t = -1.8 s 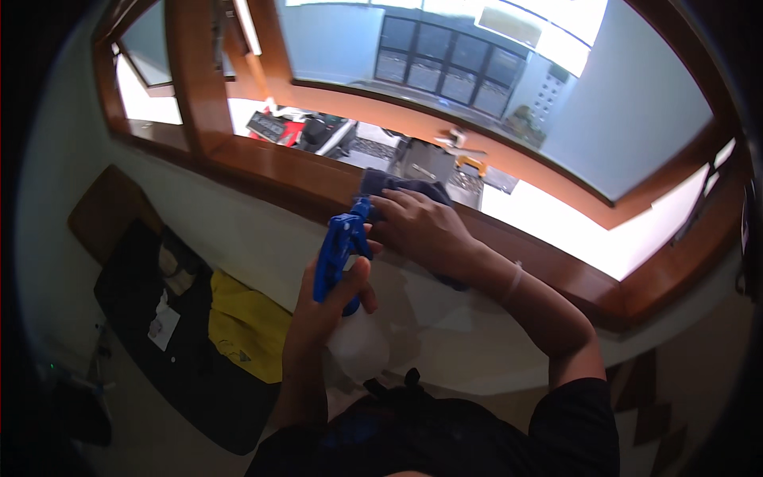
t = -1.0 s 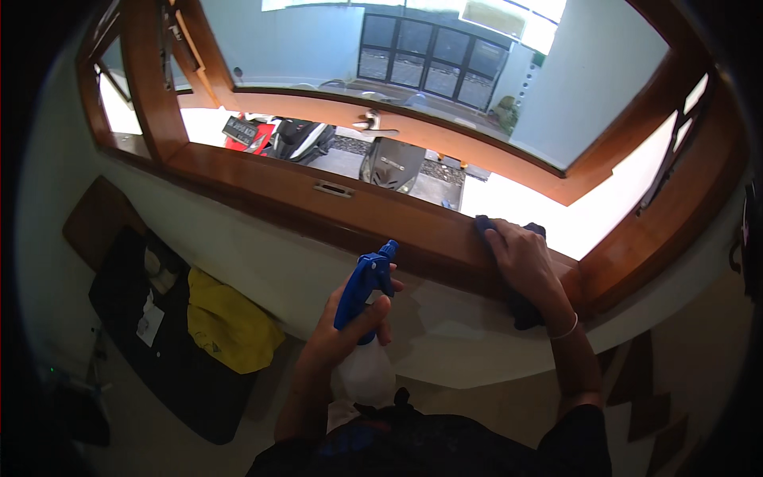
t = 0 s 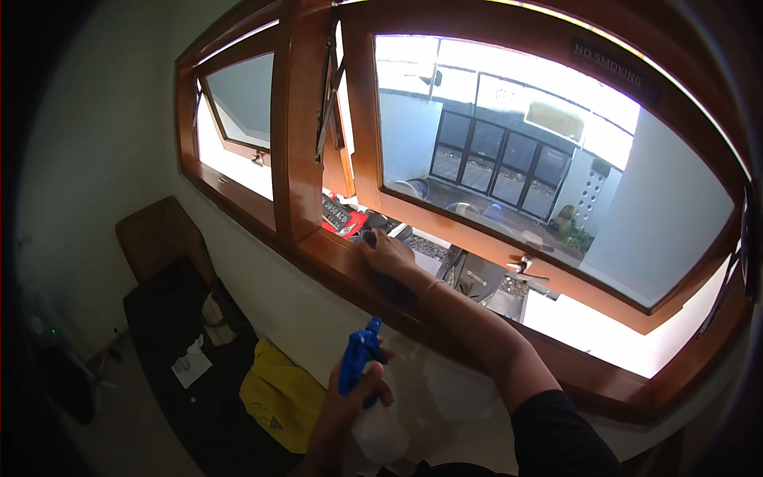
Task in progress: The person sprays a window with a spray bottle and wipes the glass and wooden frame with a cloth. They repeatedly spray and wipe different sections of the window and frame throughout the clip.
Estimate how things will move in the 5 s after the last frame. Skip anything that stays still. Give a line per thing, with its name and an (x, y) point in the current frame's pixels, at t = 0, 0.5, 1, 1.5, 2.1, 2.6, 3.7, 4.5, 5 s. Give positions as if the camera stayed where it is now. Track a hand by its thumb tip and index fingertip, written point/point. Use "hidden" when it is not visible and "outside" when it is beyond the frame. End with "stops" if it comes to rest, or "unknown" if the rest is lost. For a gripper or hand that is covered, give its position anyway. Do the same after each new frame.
white spray bottle with blue trigger head: (370, 399) (348, 312) (355, 307) (383, 312) (414, 324) (436, 331) (408, 331) (381, 328) (362, 338)
dark blue-grey cloth: (384, 268) (373, 155) (406, 75) (427, 144) (464, 200) (537, 93) (477, 207) (514, 77) (406, 123)
left hand: (378, 366)/(373, 342) (359, 265)/(347, 238) (373, 265)/(364, 245) (407, 268)/(403, 253) (444, 286)/(441, 277) (467, 295)/(465, 284) (435, 292)/(432, 272) (400, 294)/(402, 272) (376, 302)/(372, 283)
right hand: (362, 243)/(373, 235) (387, 158)/(373, 132) (386, 106)/(381, 82) (427, 163)/(419, 146) (458, 221)/(442, 205) (523, 125)/(514, 107) (469, 225)/(458, 206) (507, 96)/(497, 72) (389, 141)/(382, 119)

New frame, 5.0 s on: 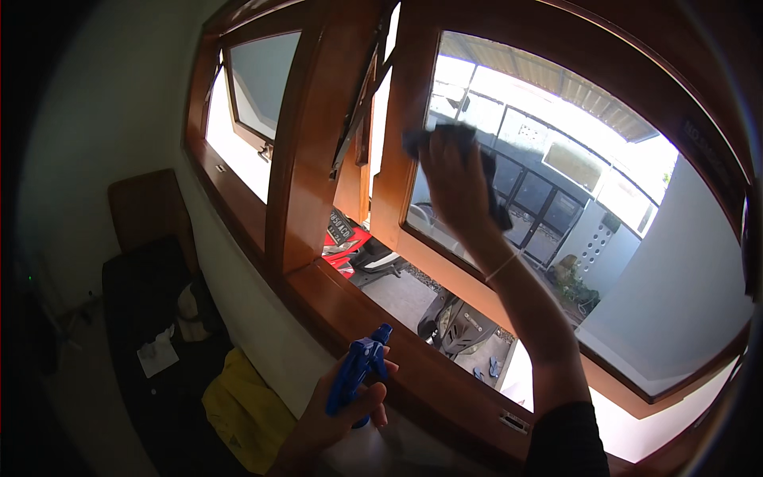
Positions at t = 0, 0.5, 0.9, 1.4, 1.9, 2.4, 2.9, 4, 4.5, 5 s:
white spray bottle with blue trigger head: (358, 421) (394, 429) (402, 440) (433, 451) (455, 454) (451, 454) (436, 463) outside outside outside
dark blue-grey cloth: (457, 151) (502, 138) (501, 201) (621, 135) (539, 289) (612, 123) (527, 261) (668, 247) (603, 342) (733, 274)
left hand: (385, 387)/(380, 349) (424, 395)/(427, 360) (439, 408)/(437, 374) (478, 424)/(478, 387) (494, 429)/(495, 395) (489, 430)/(488, 395) (474, 438)/(474, 397) outside/(565, 446) outside/(571, 447) outside/(600, 455)
right hand: (431, 168)/(430, 139) (495, 165)/(492, 145) (498, 220)/(496, 192) (606, 168)/(599, 142) (520, 305)/(511, 287) (598, 156)/(596, 133) (516, 272)/(504, 254) (657, 274)/(656, 255) (593, 355)/(590, 339) (722, 293)/(727, 278)

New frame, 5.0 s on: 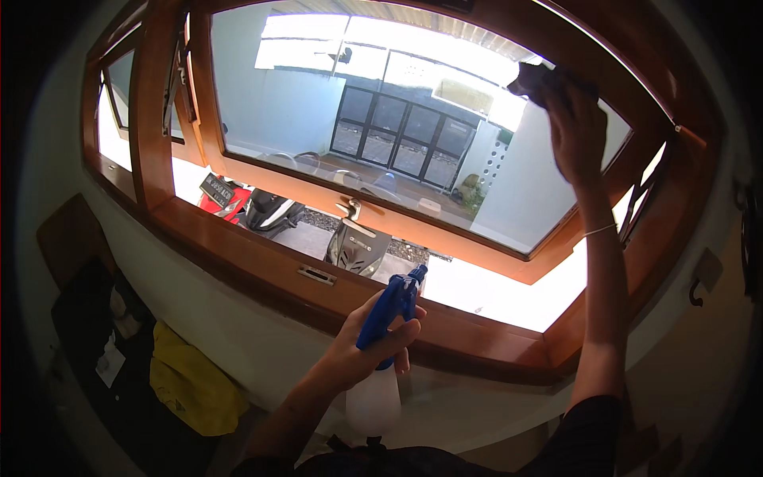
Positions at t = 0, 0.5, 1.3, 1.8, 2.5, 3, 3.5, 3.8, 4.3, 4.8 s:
white spray bottle with blue trigger head: (384, 361) (407, 367) (439, 384) (391, 362) (187, 289) (180, 280) (277, 327) (375, 363) (319, 343) (203, 300)
dark blue-grey cloth: (551, 87) (494, 208) (514, 206) (566, 114) (255, 30) (232, 43) (408, 85) (564, 168) (424, 146) (254, 117)
left hand: (417, 327)/(414, 297) (448, 330)/(444, 310) (478, 355)/(479, 324) (421, 326)/(420, 292) (190, 256)/(212, 238) (184, 252)/(208, 233) (291, 296)/(310, 266) (402, 333)/(405, 300) (331, 307)/(336, 273) (208, 266)/(222, 244)
right hand: (547, 112)/(538, 90) (503, 222)/(488, 211) (513, 228)/(505, 213) (534, 129)/(552, 100) (239, 55)/(236, 35) (223, 65)/(215, 53) (401, 111)/(392, 99) (545, 179)/(547, 165) (412, 167)/(404, 154) (247, 138)/(240, 122)

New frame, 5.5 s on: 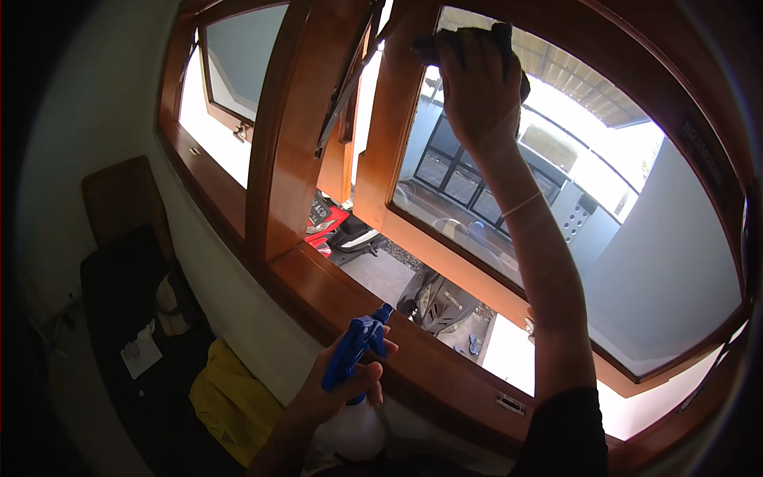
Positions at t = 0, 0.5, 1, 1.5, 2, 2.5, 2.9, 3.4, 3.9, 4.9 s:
white spray bottle with blue trigger head: (354, 397) (351, 412) (378, 423) (393, 440) (414, 442) (511, 475) outside outside (412, 439) (357, 428)
dark blue-grey cloth: (471, 54) (428, 190) (557, 135) (536, 158) (524, 100) (645, 268) (651, 335) (567, 258) (479, 211) (452, 116)
left hand: (382, 369)/(382, 329) (381, 387)/(385, 342) (409, 397)/(411, 357) (429, 418)/(433, 382) (449, 422)/(450, 386) (544, 455)/(544, 423) (588, 470)/(587, 443) (533, 462)/(520, 418) (444, 417)/(438, 370) (382, 405)/(383, 361)
right hand: (452, 70)/(446, 45) (428, 206)/(414, 186) (543, 158)/(534, 133) (525, 186)/(514, 160) (505, 121)/(506, 97) (632, 281)/(638, 269) (637, 343)/(645, 330) (540, 279)/(538, 256) (449, 230)/(446, 208) (428, 133)/(427, 125)

